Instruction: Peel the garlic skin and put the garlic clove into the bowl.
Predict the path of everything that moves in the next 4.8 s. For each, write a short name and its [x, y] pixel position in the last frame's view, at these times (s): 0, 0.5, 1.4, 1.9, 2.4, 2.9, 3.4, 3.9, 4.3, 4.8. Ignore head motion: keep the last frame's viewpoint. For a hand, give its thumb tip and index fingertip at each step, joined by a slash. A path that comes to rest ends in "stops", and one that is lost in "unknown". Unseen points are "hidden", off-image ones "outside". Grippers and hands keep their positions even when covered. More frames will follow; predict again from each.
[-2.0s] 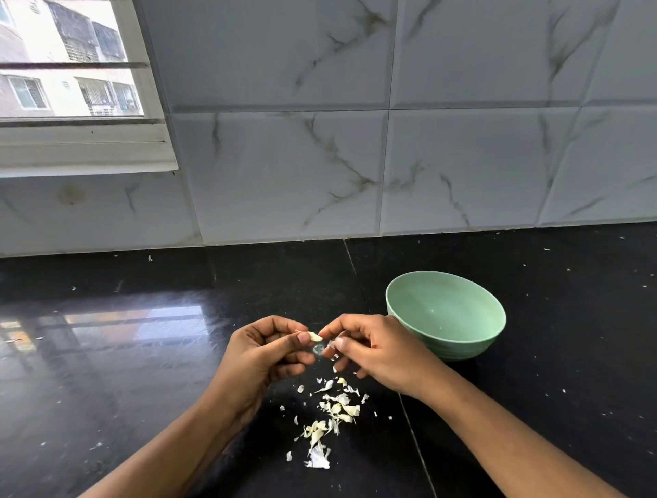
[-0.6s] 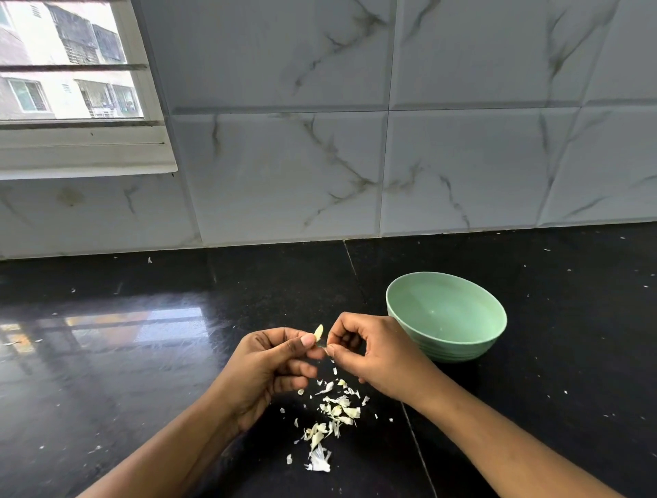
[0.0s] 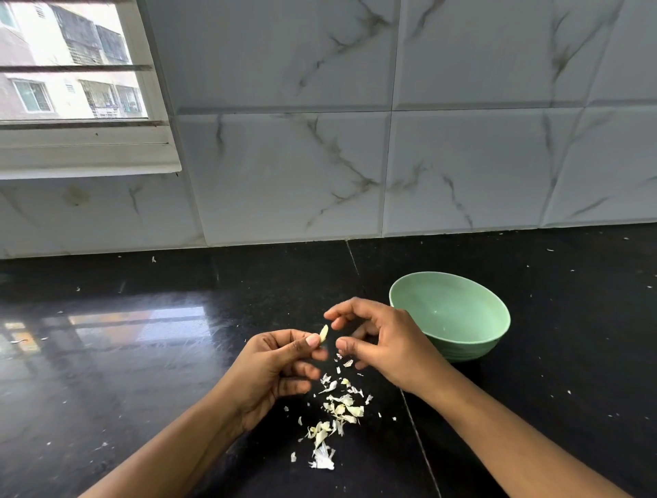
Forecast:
right hand: [336, 345]/[326, 325] [327, 339]/[331, 341] [324, 334]/[326, 337] [327, 337]/[332, 340] [340, 326]/[329, 322] [336, 325]/[333, 324] [328, 334]/[327, 333] [343, 320]/[333, 313] [319, 343]/[322, 338] [322, 339]/[326, 339]

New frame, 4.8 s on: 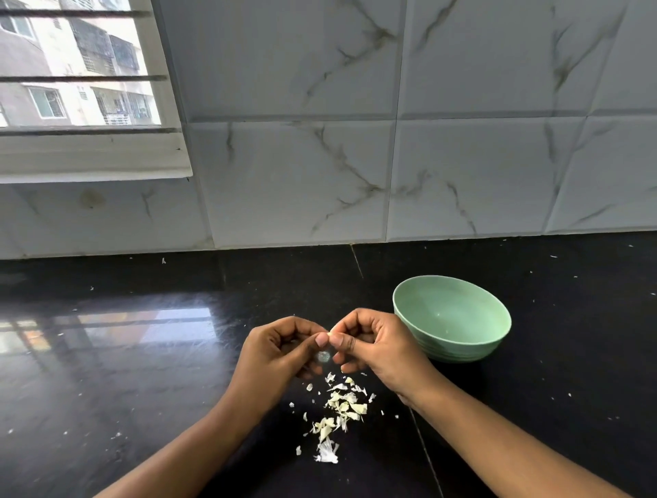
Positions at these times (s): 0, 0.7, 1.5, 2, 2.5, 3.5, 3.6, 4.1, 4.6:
small slender garlic clove: [328, 335] [326, 341] [323, 336] [340, 333] [329, 339] [321, 339] [325, 343] [401, 278] [435, 310]
left hand: [327, 343]/[327, 340] [333, 344]/[330, 340] [317, 337]/[325, 336] [305, 323]/[309, 329] [331, 353]/[334, 338] [317, 331]/[318, 350] [323, 335]/[320, 355] [313, 329]/[324, 321] [386, 326]/[377, 295]
right hand: [327, 339]/[331, 339] [327, 337]/[326, 352] [328, 356]/[324, 316] [335, 337]/[339, 333] [327, 347]/[334, 340] [335, 335]/[321, 310] [323, 347]/[317, 332] [405, 280]/[392, 270] [442, 310]/[434, 307]

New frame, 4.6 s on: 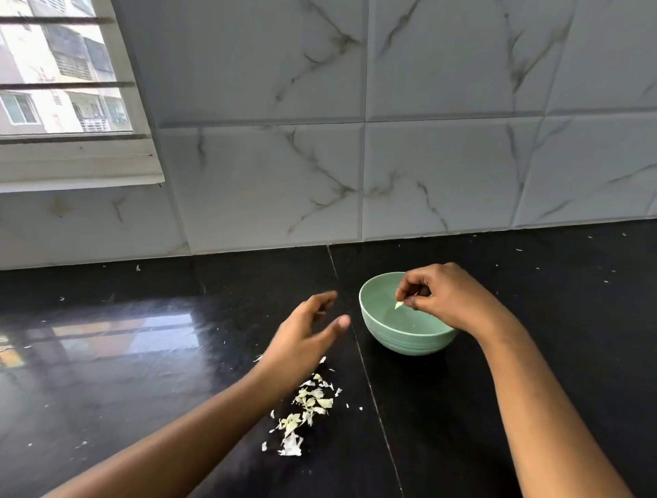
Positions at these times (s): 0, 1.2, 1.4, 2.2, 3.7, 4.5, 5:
small slender garlic clove: [399, 304] [408, 337] hidden hidden hidden hidden hidden
small pale yellow garlic clove: hidden [270, 349] [270, 349] [270, 349] [270, 349] [303, 341] [293, 332]
left hand: [349, 321]/[342, 291] [366, 315]/[372, 291] [367, 295]/[371, 296] [248, 451]/[239, 371] [251, 348]/[263, 337] [268, 337]/[275, 324] [293, 339]/[292, 340]
right hand: [404, 303]/[396, 301] [403, 278]/[384, 280] [363, 286]/[344, 282] [322, 369]/[290, 360] [291, 393]/[269, 396] [305, 336]/[303, 338] [297, 321]/[289, 330]

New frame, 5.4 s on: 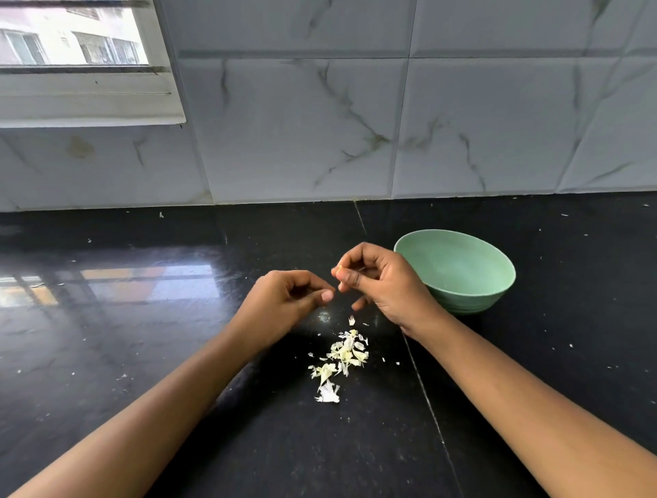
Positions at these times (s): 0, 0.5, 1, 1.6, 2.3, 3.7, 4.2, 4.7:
left hand: [335, 293]/[334, 292] [328, 318]/[330, 286] [330, 320]/[330, 286] [328, 319]/[328, 284] [336, 288]/[335, 260] [335, 285]/[334, 275] stops
right hand: [335, 276]/[339, 273] [338, 301]/[334, 299] [347, 294]/[339, 300] [357, 301]/[344, 300] [332, 276]/[335, 268] [337, 273]/[334, 280] stops

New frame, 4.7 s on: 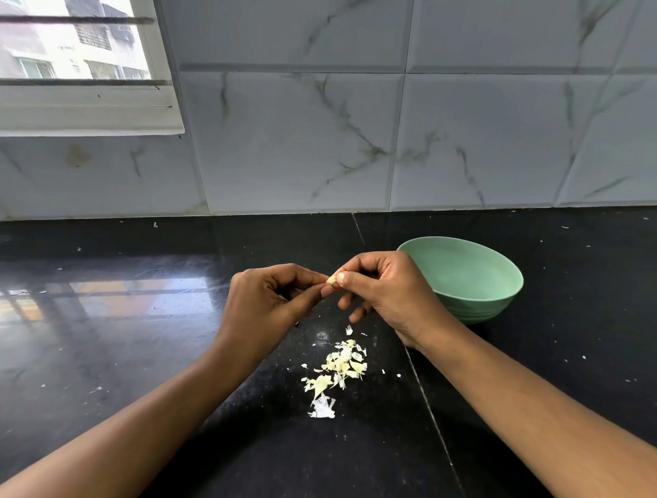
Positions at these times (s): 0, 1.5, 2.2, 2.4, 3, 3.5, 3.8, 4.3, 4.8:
small pale yellow garlic clove: [333, 279] [320, 275] [327, 285] [329, 285] [328, 279] [328, 278] [322, 277] [324, 284] [326, 286]
left hand: [333, 289]/[329, 280] [319, 282]/[324, 280] [322, 293]/[328, 286] [326, 294]/[330, 286] [327, 291]/[332, 280] [325, 290]/[333, 283] [320, 288]/[328, 282] [323, 290]/[329, 286] [323, 293]/[329, 290]
right hand: [333, 275]/[332, 283] [346, 291]/[337, 308] [337, 294]/[338, 303] [332, 301]/[336, 299] [330, 273]/[328, 285] [331, 274]/[327, 287] [333, 279]/[338, 288] [350, 282]/[334, 286] [344, 283]/[341, 284]

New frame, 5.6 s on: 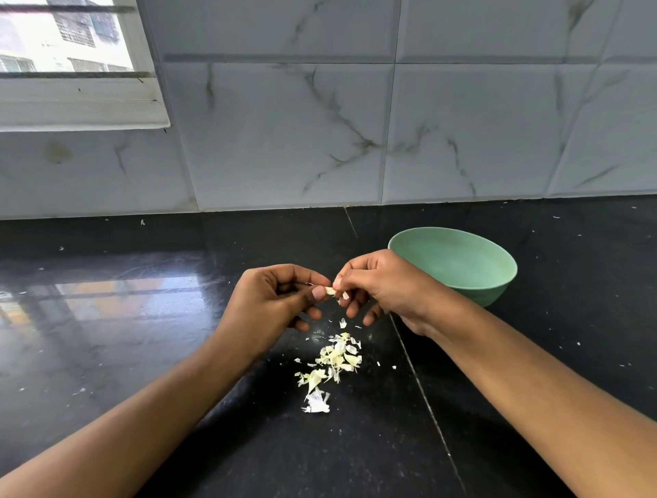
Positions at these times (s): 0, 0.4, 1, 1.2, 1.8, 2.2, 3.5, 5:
small pale yellow garlic clove: [328, 291] [329, 284] [321, 277] [319, 276] [326, 279] [319, 276] [319, 268] [327, 273]
left hand: [324, 292]/[328, 286] [325, 287]/[328, 280] [317, 280]/[316, 271] [316, 280]/[314, 271] [319, 285]/[321, 279] [318, 278]/[319, 277] [318, 275]/[326, 285] [325, 277]/[336, 291]
right hand: [332, 285]/[332, 295] [329, 278]/[331, 289] [340, 295]/[332, 288] [341, 291]/[327, 285] [326, 271]/[332, 276] [318, 273]/[322, 276] [322, 267]/[319, 273] [330, 270]/[324, 266]

